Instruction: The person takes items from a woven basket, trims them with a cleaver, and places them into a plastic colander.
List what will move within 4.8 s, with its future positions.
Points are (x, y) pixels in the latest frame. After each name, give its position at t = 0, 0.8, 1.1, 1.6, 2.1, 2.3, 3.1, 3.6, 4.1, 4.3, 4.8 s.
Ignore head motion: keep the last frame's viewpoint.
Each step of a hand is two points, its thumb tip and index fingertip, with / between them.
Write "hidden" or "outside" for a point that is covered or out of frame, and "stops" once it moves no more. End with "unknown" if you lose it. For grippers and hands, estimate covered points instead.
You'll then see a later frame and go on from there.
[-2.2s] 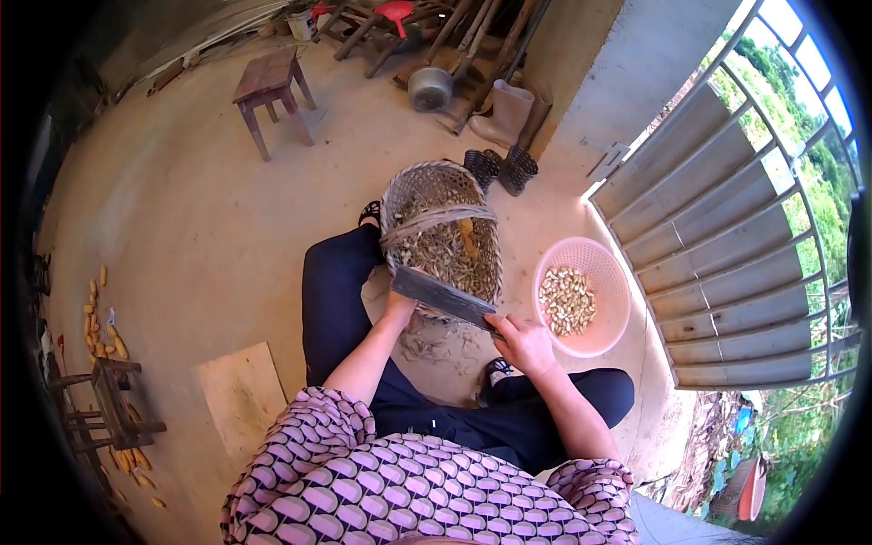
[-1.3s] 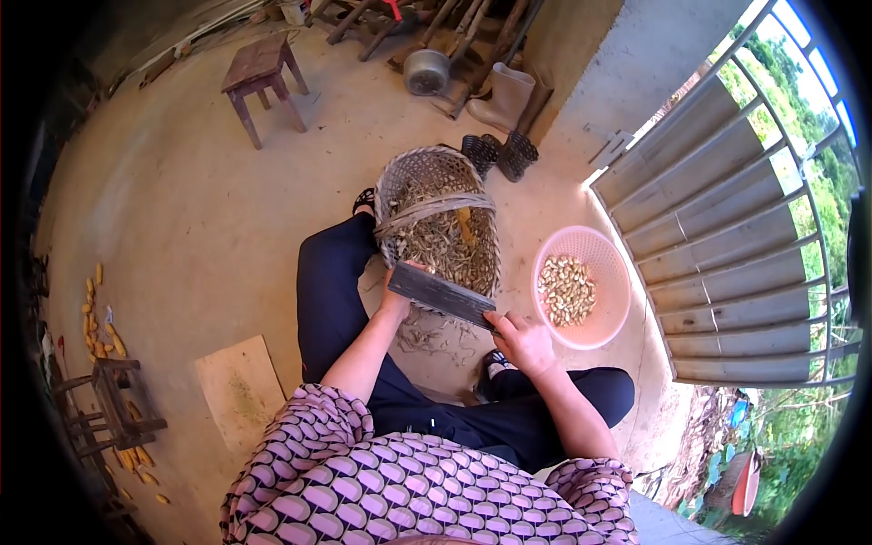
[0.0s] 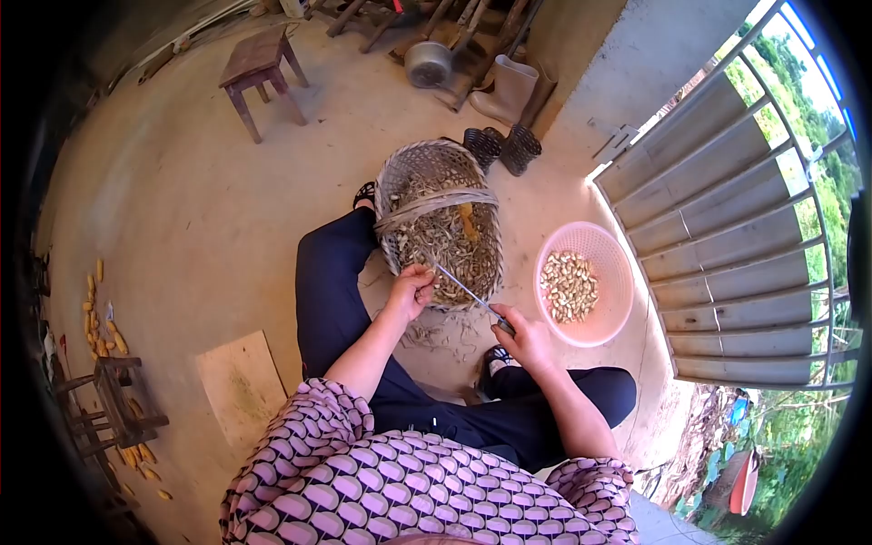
dark steel cleaver: (470, 293) (494, 277) (515, 249) (525, 245) (520, 244) (521, 236) (451, 288) (496, 262) (486, 265) (477, 280) (449, 286)
small pale garlic clove: hidden hidden hidden hidden (469, 265) (465, 255) (451, 261) (438, 266) (449, 270) (442, 269) (433, 263)
left hand: (429, 272)/(426, 271) (421, 263)/(419, 255) (421, 255)/(434, 262) (453, 278)/(454, 273) (474, 267)/(468, 264) (468, 260)/(466, 255) (432, 265)/(438, 272) (433, 268)/(436, 265) (444, 269)/(451, 263) (436, 265)/(438, 263) (422, 261)/(424, 265)
right hand: (497, 330)/(497, 309) (512, 321)/(517, 305) (523, 305)/(528, 288) (531, 292)/(537, 278) (525, 286)/(530, 273) (527, 285)/(533, 270) (505, 333)/(498, 311) (510, 315)/(515, 299) (504, 320)/(509, 303) (500, 322)/(504, 301) (498, 330)/(491, 306)

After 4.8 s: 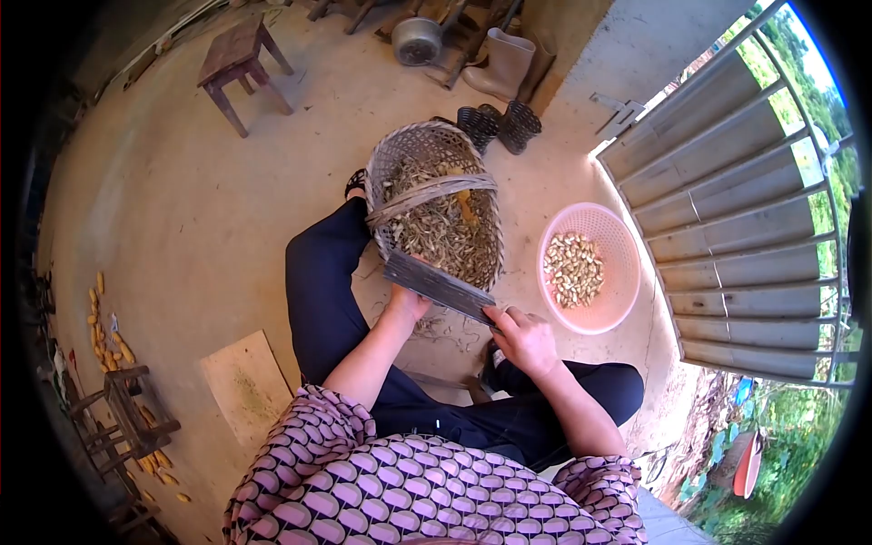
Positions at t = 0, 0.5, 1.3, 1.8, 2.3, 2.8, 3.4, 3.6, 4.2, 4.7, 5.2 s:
dark steel cleaver: (444, 289) (503, 264) (519, 238) (515, 239) (518, 232) (525, 235) (529, 238) (526, 232) (446, 281) (450, 279) (491, 245)
small pale garlic clove: hidden hidden hidden hidden (462, 256) (503, 295) (514, 295) (492, 276) hidden hidden (463, 276)
left hand: (416, 258)/(419, 263) (411, 257)/(417, 244) (467, 278)/(469, 267) (474, 269)/(468, 270) (464, 262)/(459, 256) (497, 299)/(498, 294) (510, 297)/(508, 292) (493, 280)/(491, 276) (429, 258)/(444, 257) (442, 264)/(448, 268) (451, 275)/(459, 269)
right hand: (499, 334)/(491, 310) (515, 314)/(522, 298) (527, 287)/(532, 273) (524, 287)/(528, 272) (523, 288)/(527, 273) (514, 301)/(525, 285) (518, 305)/(527, 287) (518, 304)/(528, 285) (507, 327)/(502, 305) (507, 324)/(502, 302) (501, 307)/(507, 287)

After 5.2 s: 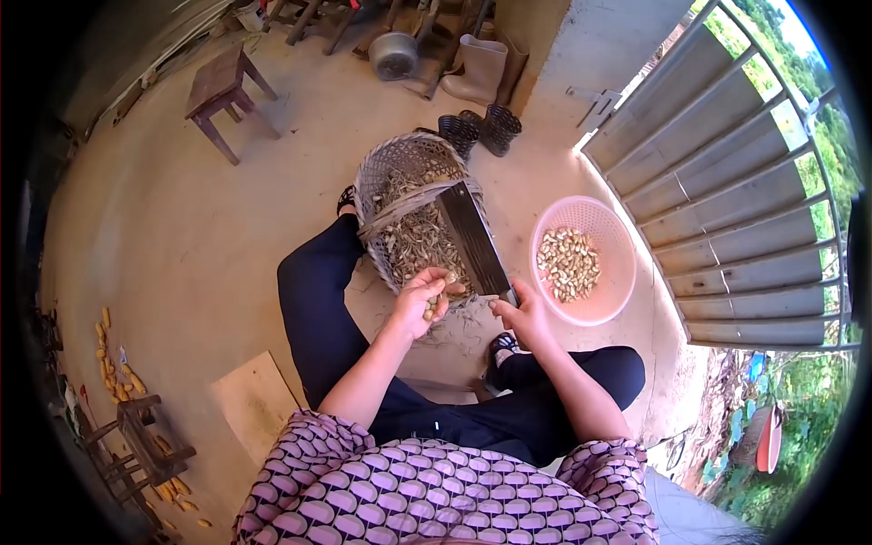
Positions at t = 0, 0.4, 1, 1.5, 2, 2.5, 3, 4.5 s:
dark steel cleaver: (476, 245) (488, 238) (487, 242) (498, 248) (491, 244) (439, 276) (433, 281) (506, 230)
small pale garlic clove: (451, 278) (486, 301) (475, 299) (462, 299) (473, 290) (427, 277) hidden (429, 302)
left hand: (439, 278)/(447, 272) (481, 302)/(480, 302) (467, 302)/(467, 293) (458, 300)/(455, 292) (477, 293)/(464, 293) (426, 277)/(424, 276) (422, 276)/(417, 272) (430, 286)/(436, 287)
right hand: (491, 305)/(496, 285) (492, 308)/(500, 282) (488, 308)/(496, 286) (503, 292)/(502, 284) (495, 296)/(496, 285) (483, 328)/(482, 300) (487, 326)/(479, 303) (508, 299)/(514, 278)

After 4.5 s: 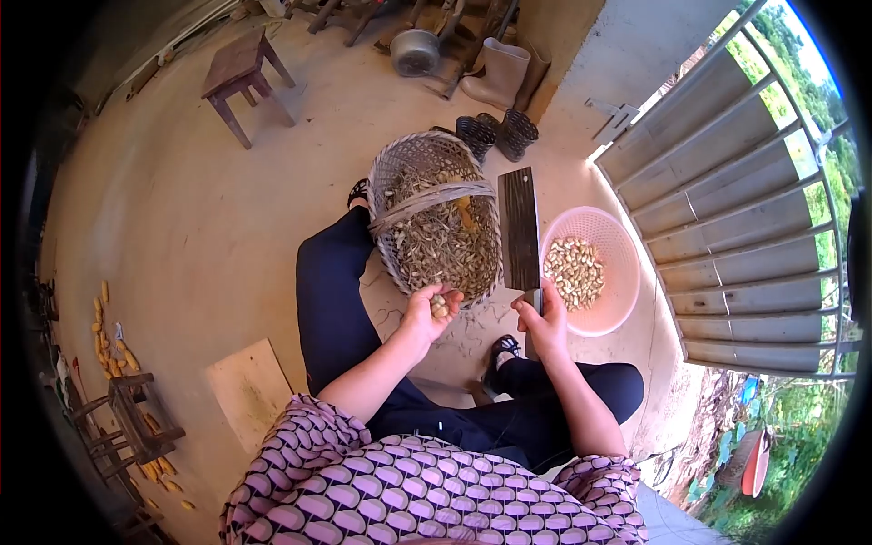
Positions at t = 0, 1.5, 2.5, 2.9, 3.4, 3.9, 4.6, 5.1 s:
dark steel cleaver: (520, 236) (549, 208) (566, 226) (536, 231) (462, 283) (478, 273) (497, 262) (490, 266)
small pale garlic clove: hidden hidden (453, 239) (454, 263) hidden hidden (440, 271) (447, 283)
left hand: (439, 285)/(445, 287) (441, 287)/(444, 286) (458, 249)/(451, 232) (447, 263)/(458, 259) (441, 265)/(444, 263) (430, 262)/(439, 262) (434, 276)/(440, 264) (438, 278)/(441, 276)
right hand: (517, 304)/(525, 283) (545, 257)/(554, 243) (554, 283)/(561, 264) (531, 296)/(537, 276) (509, 337)/(507, 313) unknown

